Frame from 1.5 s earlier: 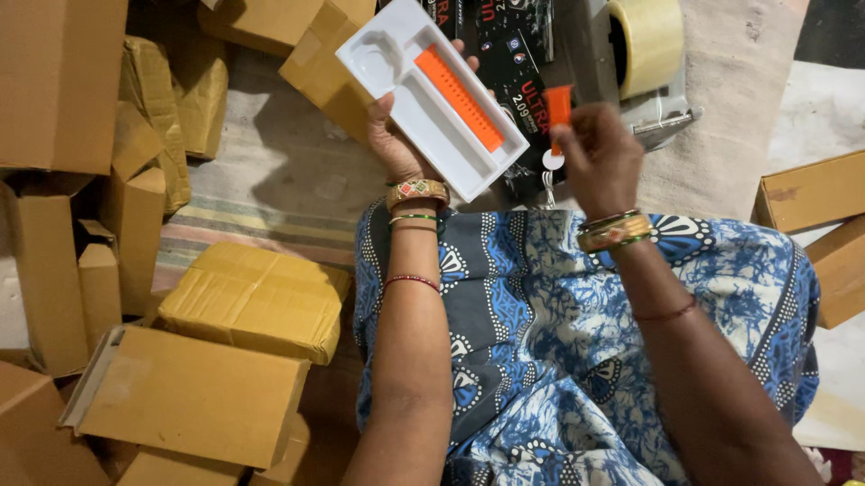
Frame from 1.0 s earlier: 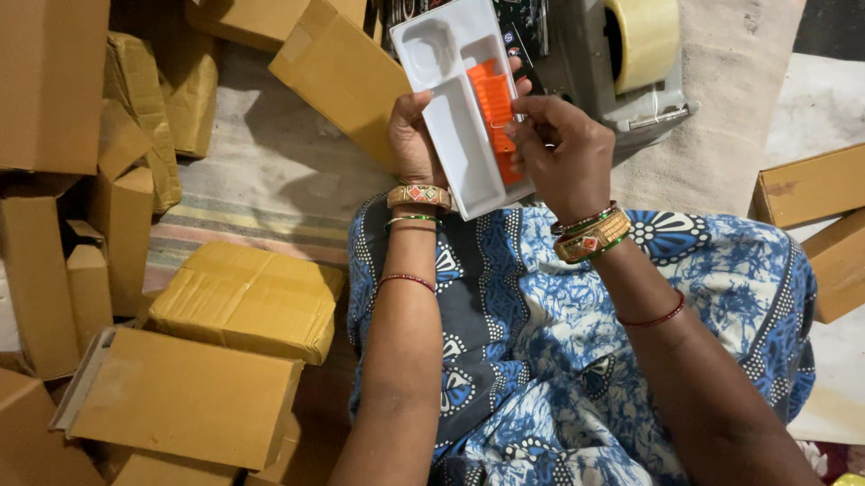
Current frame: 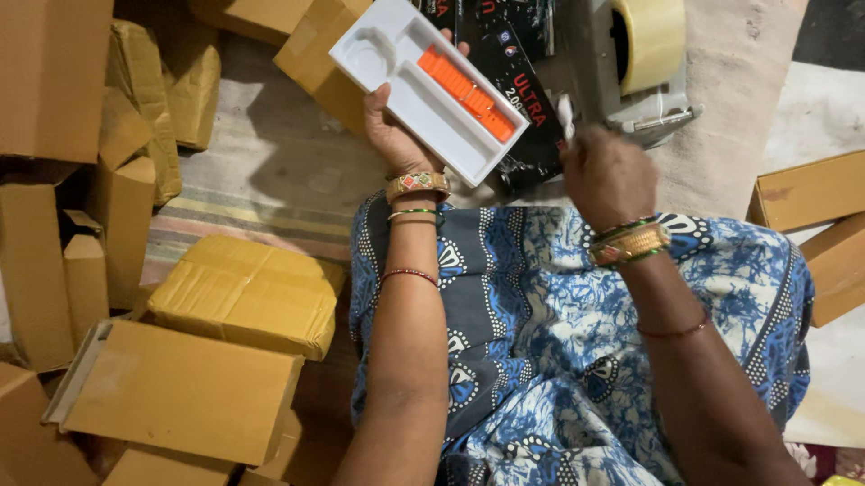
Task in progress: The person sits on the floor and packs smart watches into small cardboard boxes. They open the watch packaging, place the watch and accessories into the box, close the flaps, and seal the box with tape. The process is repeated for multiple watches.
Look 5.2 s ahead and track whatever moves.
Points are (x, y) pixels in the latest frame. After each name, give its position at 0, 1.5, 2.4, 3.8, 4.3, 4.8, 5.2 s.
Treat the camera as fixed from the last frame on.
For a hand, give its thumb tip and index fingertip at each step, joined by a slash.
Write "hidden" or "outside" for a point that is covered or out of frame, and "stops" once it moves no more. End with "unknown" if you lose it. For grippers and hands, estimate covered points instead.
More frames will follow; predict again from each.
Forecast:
white plastic watch tray: (427, 89) (430, 97) (449, 87) (446, 96) (402, 95) (409, 91) (420, 96)
orange watch strap with buckle: (468, 97) (466, 100) (484, 100) hidden (437, 87) (446, 87) (455, 90)
orange watch strap with holes: (457, 94) (464, 108) (478, 104) hidden (433, 95) (443, 94) (452, 97)
white charging cable: (565, 119) (436, 144) (452, 138) hidden (414, 134) (420, 131) (428, 135)
smart watch body: hidden hidden (580, 155) (380, 58) (336, 68) (344, 62) (356, 58)
white instruction leaflet: hidden hidden hidden hidden hidden (543, 116) (557, 95)
left hand: (382, 89)/(413, 31) (373, 92)/(418, 35) (390, 79)/(442, 27) (381, 87)/(425, 67) (325, 91)/(377, 32) (335, 84)/(393, 29) (345, 82)/(411, 30)
right hand: (573, 143)/(579, 153) (571, 102)/(582, 72) (636, 146)/(578, 107) (396, 53)/(408, 44) (505, 155)/(541, 93) (553, 140)/(562, 117) (555, 128)/(578, 133)

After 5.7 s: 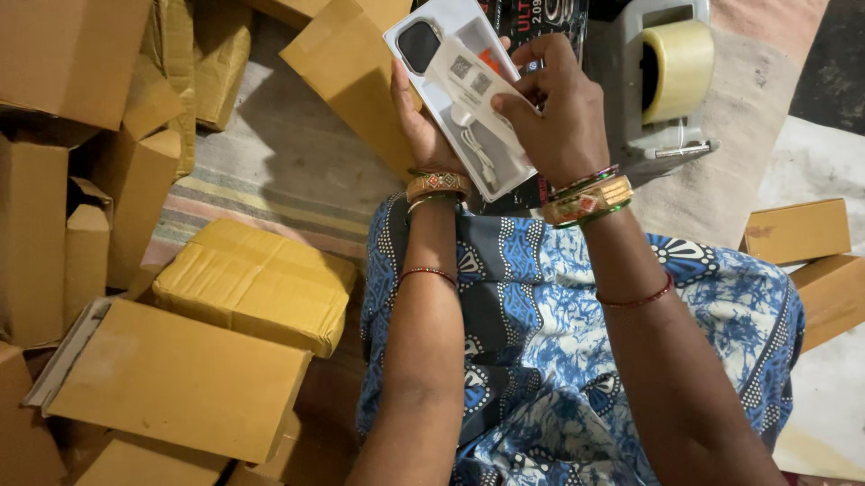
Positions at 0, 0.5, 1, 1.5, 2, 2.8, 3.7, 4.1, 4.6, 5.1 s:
white plastic watch tray: (465, 94) (454, 87) (449, 83) (422, 97) hidden hidden hidden hidden hidden hidden
orange watch strap with buckle: (491, 62) (470, 54) (469, 54) hidden hidden hidden hidden hidden hidden hidden
smart watch body: (418, 45) (390, 50) (383, 52) hidden hidden hidden hidden hidden hidden hidden
black Ultra watch box lid: (527, 135) (527, 135) (611, 61) (460, 72) (463, 81) (644, 90) outside outside outside outside
small brown cardboard box: (351, 78) (351, 78) (351, 78) (351, 78) (351, 78) (351, 78) (676, 126) (708, 148) (695, 168) (678, 152)
left hand: (390, 63)/(468, 24) (366, 75)/(430, 19) (363, 77)/(426, 19) (379, 70)/(422, 39) (388, 69)/(437, 42) (396, 55)/(318, 60) (695, 154)/(715, 95) (688, 162)/(697, 128) (672, 172)/(660, 103) (696, 206)/(667, 91)
right hand: (498, 91)/(523, 59) (516, 161)/(578, 106) (552, 130)/(635, 56) (475, 171)/(489, 71) (479, 190)/(478, 92) (663, 156)/(670, 127) outside outside outside outside

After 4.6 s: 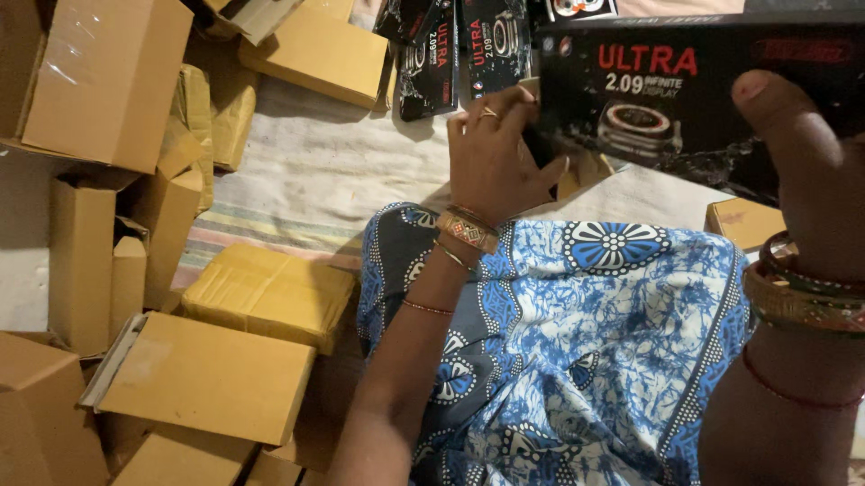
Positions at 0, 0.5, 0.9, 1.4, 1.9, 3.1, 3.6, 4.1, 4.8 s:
black Ultra watch box lid: (696, 101) (644, 120) (595, 123) (536, 139) (531, 146) (527, 164) hidden hidden (526, 160)
small brown cardboard box: (557, 155) (538, 145) (544, 153) (535, 141) (537, 149) (541, 155) (537, 160) (535, 159) (546, 156)
left hand: (561, 165)/(534, 113) (588, 190)/(531, 103) (583, 197)/(524, 105) (557, 218)/(497, 92) (540, 160)/(480, 115) (491, 160)/(475, 114) (484, 154)/(492, 135) (483, 161)/(485, 128) (463, 141)/(473, 116)
right hand: (744, 89)/(756, 61) (668, 91)/(705, 80) (568, 110)/(621, 82) (582, 179)/(582, 122) (584, 155)/(594, 111) (555, 147)/(560, 130) (587, 156)/(556, 146) (553, 180)/(558, 135) (577, 149)/(634, 119)

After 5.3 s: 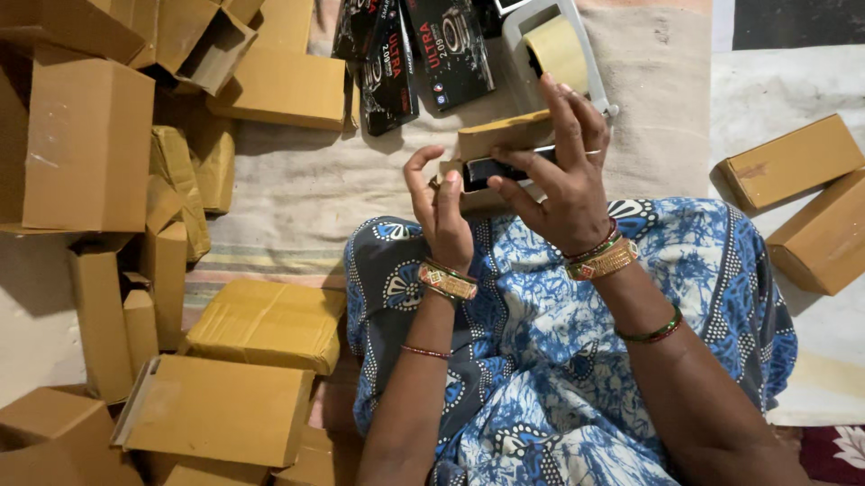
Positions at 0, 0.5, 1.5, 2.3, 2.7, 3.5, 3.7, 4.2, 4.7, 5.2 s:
strip of clear tape: hidden hidden hidden hidden hidden hidden hidden hidden (581, 127) (581, 151)
left hand: (450, 177)/(440, 152) (473, 187)/(466, 176) (452, 183)/(445, 165) (462, 184)/(457, 161) (458, 187)/(462, 172) (493, 182)/(481, 172) (497, 181)/(493, 167) stops
right hand: (488, 181)/(503, 156) (491, 188)/(503, 173) (538, 155)/(548, 122) (522, 170)/(524, 150) (527, 173)/(523, 157) (527, 172)/(523, 160) (531, 170)/(524, 156) (588, 116)/(610, 102) (605, 114)/(601, 115) (587, 156)/(601, 157)

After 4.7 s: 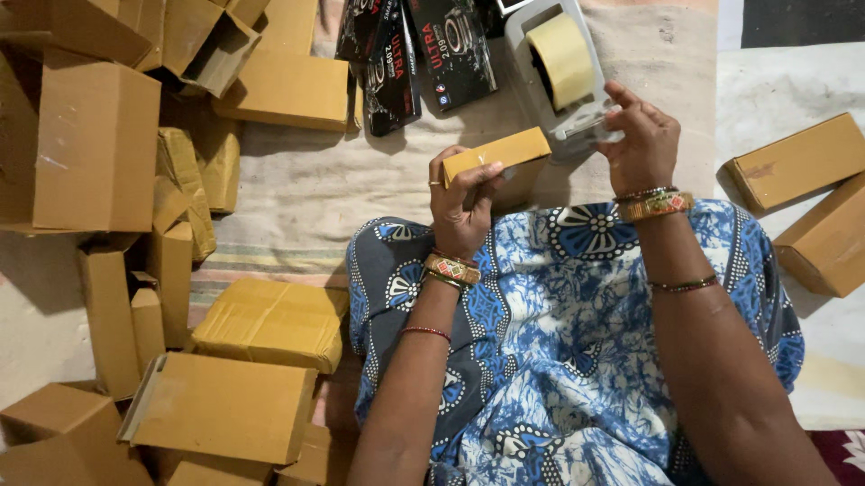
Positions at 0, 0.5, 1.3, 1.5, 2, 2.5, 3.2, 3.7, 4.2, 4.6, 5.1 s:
small brown cardboard box: (497, 165) (498, 165) (496, 161) (493, 160) (493, 162) (494, 165) (495, 172) (456, 128) (476, 156) (476, 160) (458, 153)
strip of clear tape: (589, 124) (591, 149) (505, 164) (502, 163) hidden hidden hidden hidden hidden hidden hidden
left hand: (503, 177)/(493, 164) (501, 177)/(493, 163) (501, 184)/(490, 148) (497, 169)/(488, 148) (492, 164)/(483, 150) (460, 166)/(464, 144) (503, 177)/(483, 165) (431, 157)/(378, 176) (413, 150)/(407, 148) (425, 148)/(417, 164) (354, 153)/(369, 143)
right hand: (614, 110)/(610, 111) (597, 153)/(612, 154) (505, 160)/(512, 156) (497, 157)/(508, 159) (493, 161)/(560, 93) (481, 178)/(473, 165) (513, 163)/(514, 155) (519, 129)/(533, 123) (515, 163)/(545, 132) (509, 173)/(531, 138) (543, 126)/(536, 112)

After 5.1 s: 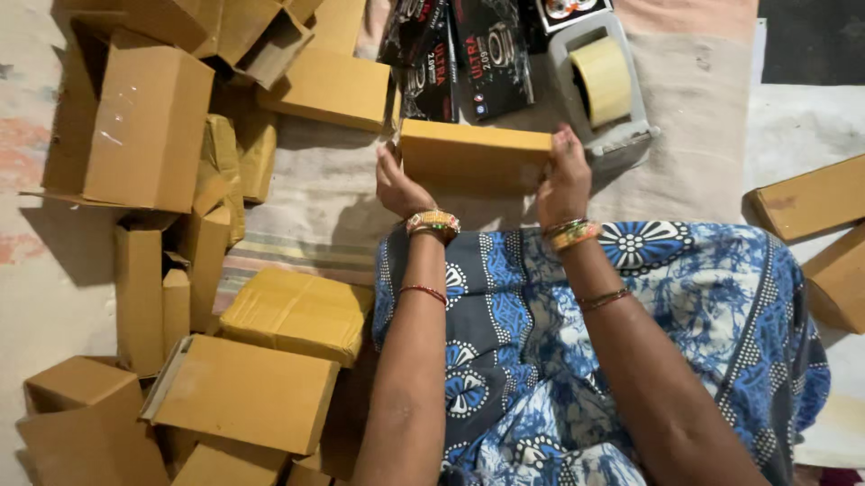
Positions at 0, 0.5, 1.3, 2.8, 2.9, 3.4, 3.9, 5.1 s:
small brown cardboard box: (477, 157) (485, 173) (487, 173) (497, 184) (492, 169) (502, 179) (495, 180) (496, 192)
left hand: (375, 149)/(388, 140) (405, 137)/(426, 164) (421, 143)/(437, 162) (519, 207)/(429, 150) (520, 206)/(430, 146) (524, 201)/(440, 154) (432, 150)/(425, 157) (451, 179)/(430, 183)
right hand: (564, 136)/(556, 122) (515, 170)/(542, 149) (471, 192)/(496, 146) (517, 188)/(550, 147) (520, 187)/(548, 152) (531, 190)/(552, 155) (532, 160)/(564, 135) (531, 191)/(560, 179)

